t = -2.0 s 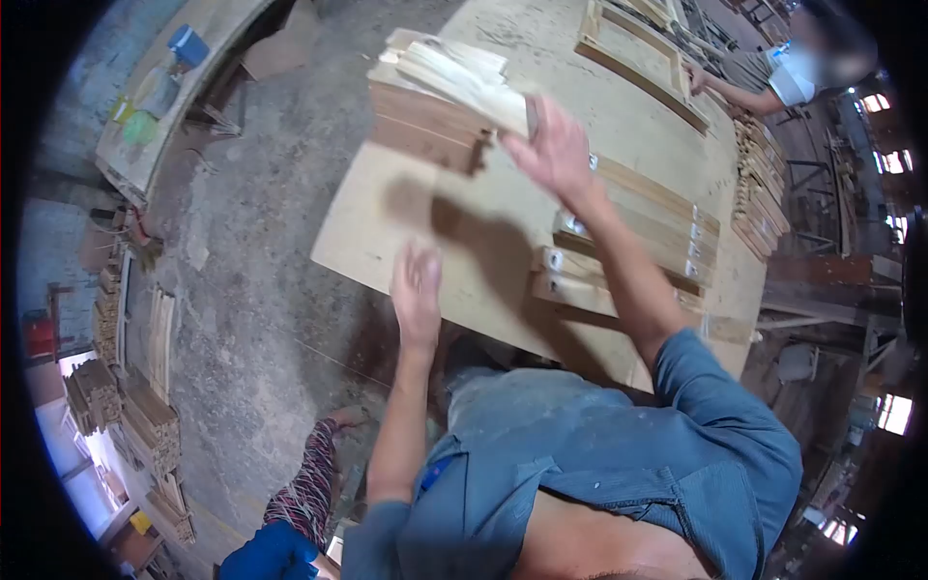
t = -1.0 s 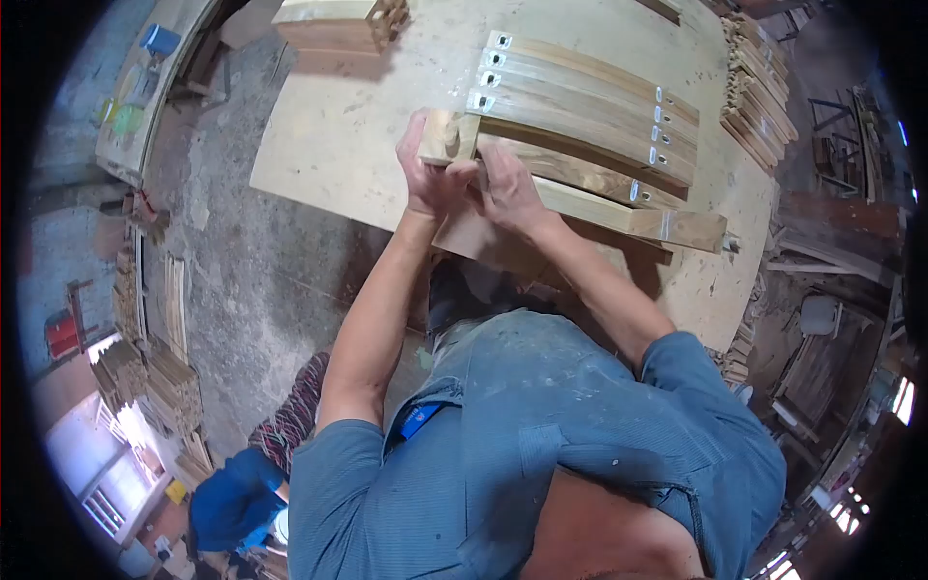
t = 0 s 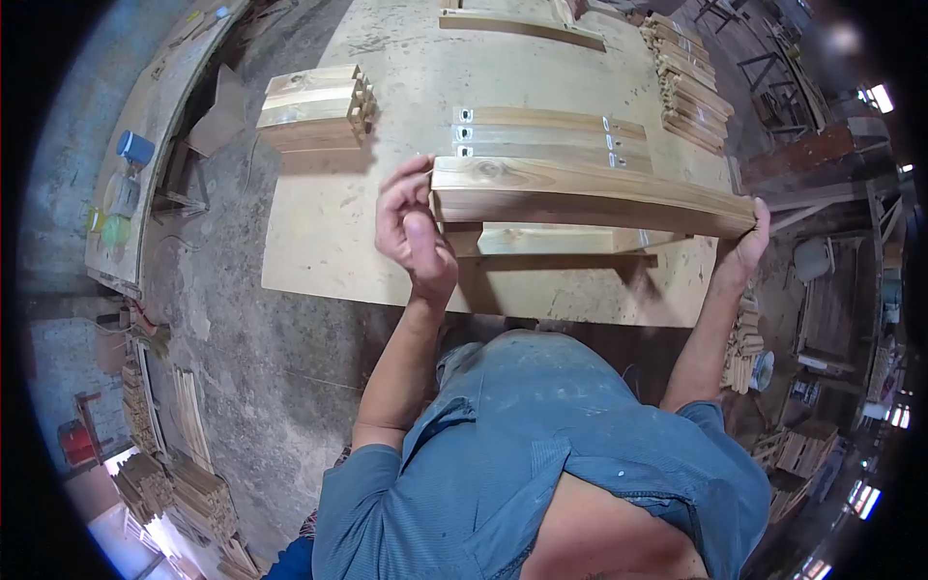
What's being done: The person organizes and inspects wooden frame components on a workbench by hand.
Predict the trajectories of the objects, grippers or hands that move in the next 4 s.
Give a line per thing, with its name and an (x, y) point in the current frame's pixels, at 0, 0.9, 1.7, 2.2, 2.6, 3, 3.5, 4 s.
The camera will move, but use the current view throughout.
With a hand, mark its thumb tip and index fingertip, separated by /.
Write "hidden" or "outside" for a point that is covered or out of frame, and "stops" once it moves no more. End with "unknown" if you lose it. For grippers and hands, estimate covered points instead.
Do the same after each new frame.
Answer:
thick short wooden block: (458, 236) (458, 236) (500, 15) outside (451, 4) outside outside hidden
long mortised wooden rail: (587, 196) (605, 187) (648, 115) (551, 40) (512, 67) (510, 45) stops
long mortised wooden rail: (558, 239) (558, 239) (614, 27) outside outside outside outside hidden
flat tenoned wooden crosspiece: (656, 230) (656, 230) (673, 77) (575, 4) (554, 39) (562, 30) stops
flat tenoned wooden crosspiece: hidden hidden hidden hidden hidden (697, 91) (657, 123) (664, 139)
left hand: (398, 225)/(415, 175) (466, 175)/(451, 124) (591, 117)/(543, 62) (507, 37)/(471, 11) (493, 52)/(478, 31) (601, 126)/(591, 86) (680, 96)/(660, 77) (678, 119)/(661, 114)
right hand: (763, 201)/(754, 193) (740, 203)/(737, 196) (765, 143)/(766, 113) (632, 21)/(633, 18) (658, 47)/(670, 40) (709, 87)/(708, 87) (657, 129)/(651, 119) (666, 132)/(648, 136)

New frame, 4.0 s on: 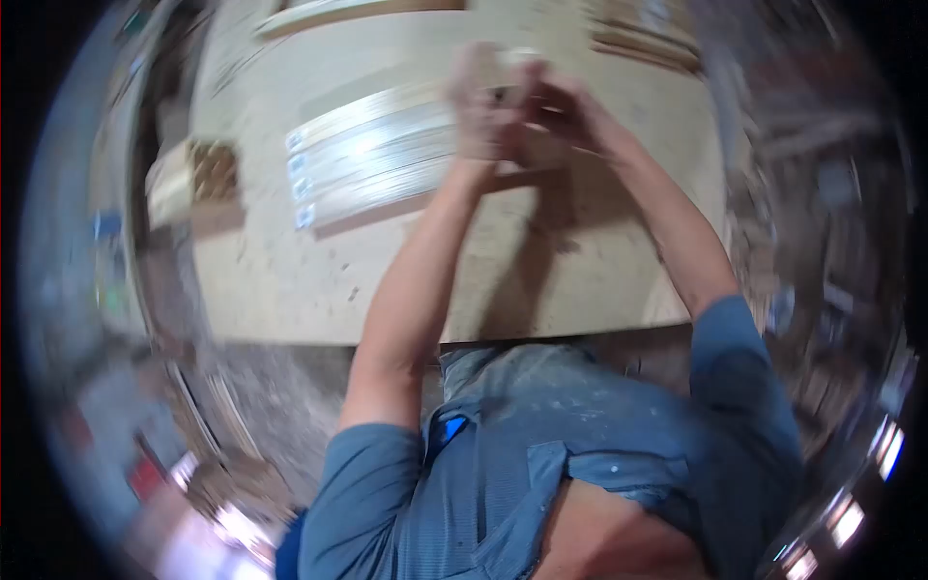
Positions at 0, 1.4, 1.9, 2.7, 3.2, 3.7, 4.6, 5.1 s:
flat tenoned wooden crosspiece: (522, 101) (500, 102) stops
thick short wooden block: hidden (221, 245) (219, 214) (246, 159) (254, 188) stops
long mortised wooden rail: (384, 200) (384, 200) (384, 200) (384, 200) (384, 200) (347, 226) (342, 108) (373, 80)
left hand: (531, 62)/(503, 60) (173, 260)/(193, 228) (173, 237)/(196, 188) (248, 182)/(229, 150) (253, 216)/(228, 207) (190, 289)/(211, 272) (157, 206)/(172, 170) (133, 201)/(129, 168)
right hand: (536, 81)/(514, 92) (228, 292)/(239, 240) (222, 268)/(235, 219) (227, 190)/(202, 152) (386, 200)/(398, 150) (609, 170)/(592, 162) (619, 9)/outside (620, 24)/(606, 19)

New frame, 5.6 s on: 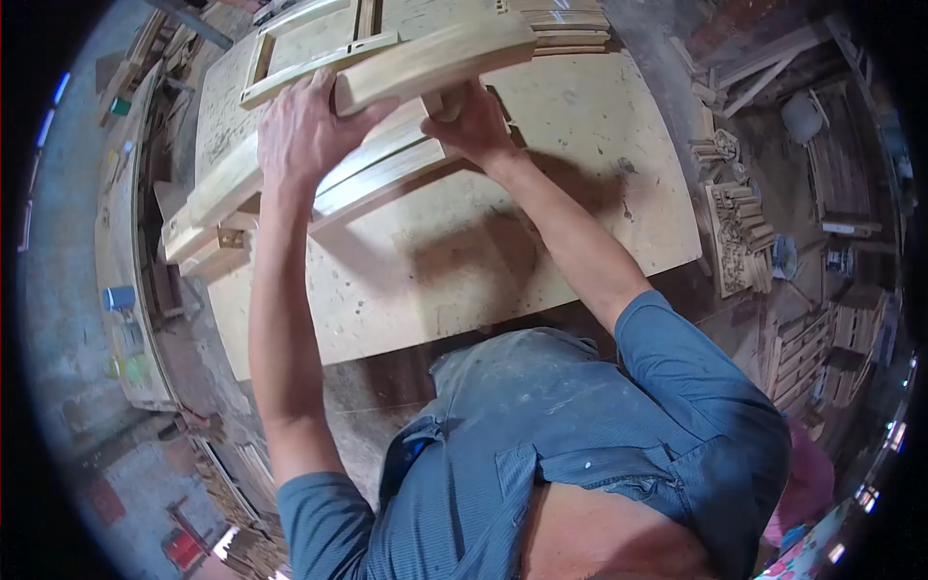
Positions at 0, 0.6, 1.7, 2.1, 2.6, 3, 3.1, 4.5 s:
flat tenoned wooden crosspiece: (447, 104) hidden outside hidden hidden hidden hidden hidden
thick short wooden block: (239, 225) (286, 217) (256, 46) (256, 46) hidden hidden hidden hidden
long mortised wooden rail: (355, 94) (344, 119) (293, 47) stops
long mortised wooden rail: (392, 177) (370, 186) (265, 18) stops
long mortised wooden rail: (377, 157) (377, 157) (377, 157) (436, 233) (425, 217) stops
long mortised wooden rail: (375, 135) (375, 135) (375, 135) (424, 211) (407, 197) stops
flat tenoned wooden crosspiece: hidden hidden hidden (557, 51) (559, 62) (535, 95) (501, 100) (449, 162)
left hand: (395, 104)/(331, 89) (341, 75)/(303, 81) (366, 56)/(347, 44) (421, 213)/(403, 157) (422, 235)/(373, 188) (401, 192)/(354, 167) (422, 153)/(372, 125) (246, 319)/(237, 309)
right hand: (427, 124)/(448, 76) (429, 136)/(450, 81) (523, 55)/(529, 29) (543, 70)/(541, 50) (573, 69)/(559, 43) (540, 89)/(515, 80) (498, 106)/(475, 91) (200, 246)/(194, 212)

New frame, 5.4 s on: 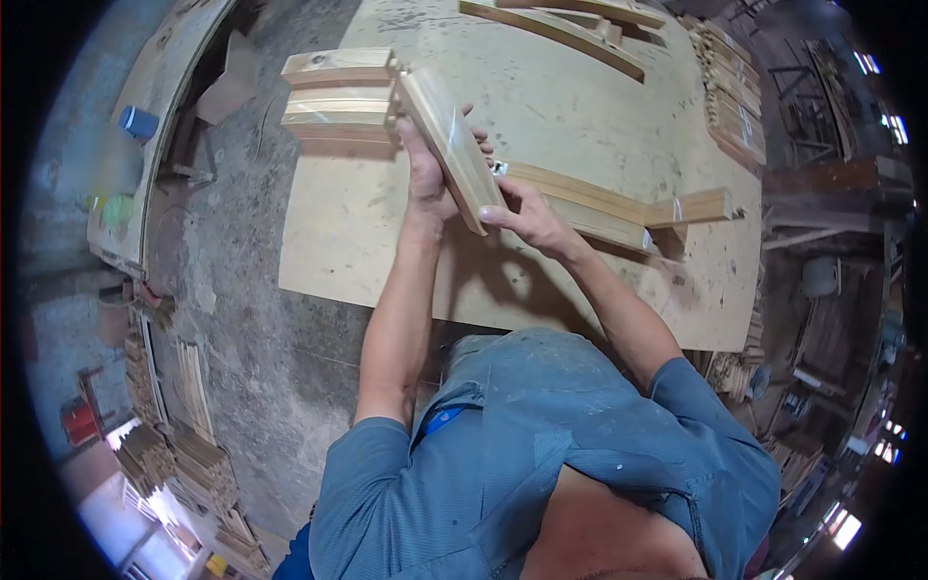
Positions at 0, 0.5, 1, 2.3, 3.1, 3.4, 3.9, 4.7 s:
long mortised wooden rail: (594, 228) (594, 228) (594, 228) (676, 159) (700, 176) (716, 251) (623, 33) hidden
long mortised wooden rail: (587, 196) (587, 196) (587, 196) (587, 196) (587, 196) (590, 94) outside hidden
flat tenoned wooden crosspiece: (690, 209) (690, 209) (690, 209) (690, 209) (690, 209) (681, 123) (648, 12) hidden
thick short wooden block: (451, 149) (516, 116) (514, 128) (517, 165) (517, 165) (514, 80) outside hidden
left hand: (394, 122)/(467, 109) (556, 58)/(544, 66) (541, 94)/(526, 80) (534, 92)/(531, 67) (689, 121)/(695, 104) (708, 259)/(651, 218) (618, 42)/(583, 17) (669, 165)/(699, 153)
right hand: (486, 207)/(477, 187) (499, 176)/(506, 155) (516, 186)/(532, 159) (792, 221)/(797, 219) (785, 219)/(780, 208) (782, 277)/(774, 257) (747, 179)/(744, 170) (637, 312)/(632, 317)

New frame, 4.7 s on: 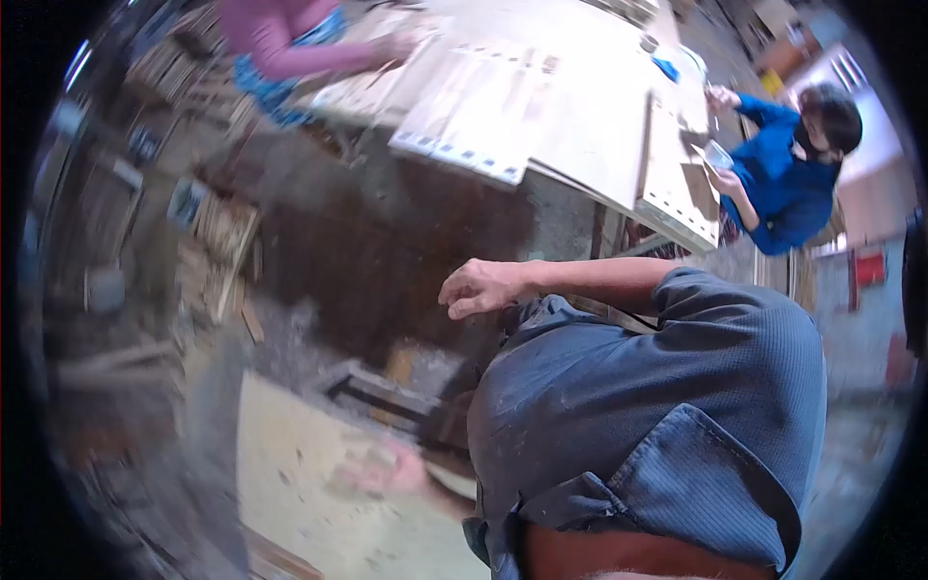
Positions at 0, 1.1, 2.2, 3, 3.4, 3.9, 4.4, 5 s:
bundle of long mortised rails: (471, 109) (478, 101) (413, 293) (430, 429) (452, 429) stops
flat tenoned wooden crosspiece: hidden hidden hidden hidden (243, 405) (325, 394) (362, 374) (356, 445)
long mortised wooden rail: hidden hidden hidden (463, 357) (483, 374) stops
left hand: (382, 451)/(347, 466) (409, 96)/(414, 98) (426, 363)/(417, 359) (431, 357)/(439, 420) (422, 369)/(442, 428) (331, 427)/(326, 415) (372, 347)/(349, 364) (329, 470)/(347, 479)
right hand: (456, 314)/(450, 303) (551, 101)/(542, 110) (359, 225)/(361, 248) (241, 448)/(253, 443) (245, 420)/(246, 409) (298, 358)/(294, 361) (335, 358)/(345, 348) (363, 405)/(361, 414)

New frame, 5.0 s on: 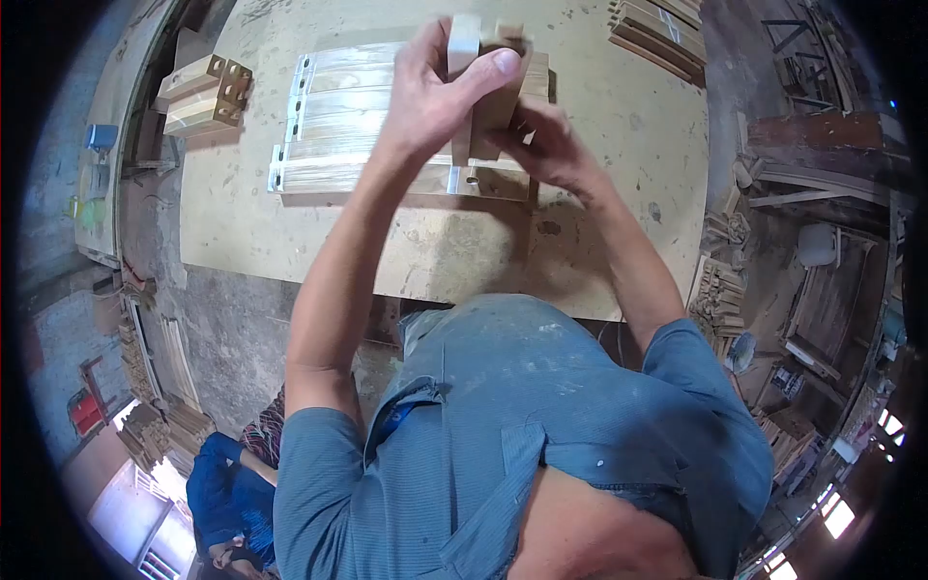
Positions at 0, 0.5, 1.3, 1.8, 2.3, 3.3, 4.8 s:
flat tenoned wooden crosspiece: (489, 90) (467, 95) (465, 129) stops
thick short wooden block: hidden hidden (155, 101) (152, 149) (195, 148) (224, 122) (230, 141)
long mortised wooden rail: (392, 178) (392, 178) (392, 178) (392, 178) (392, 178) (392, 178) (353, 207)
left hand: (515, 55)/(492, 41) (494, 80)/(467, 79) (197, 222)/(186, 206) (165, 213)/(166, 201) (170, 116)/(202, 96) (192, 122)/(225, 106) (189, 220)/(218, 209)
right hand: (493, 138)/(494, 125) (487, 143)/(482, 127) (184, 103)/(195, 68) (184, 126)/(184, 143) (229, 150)/(218, 169) (237, 119)/(238, 73) (558, 204)/(545, 201)

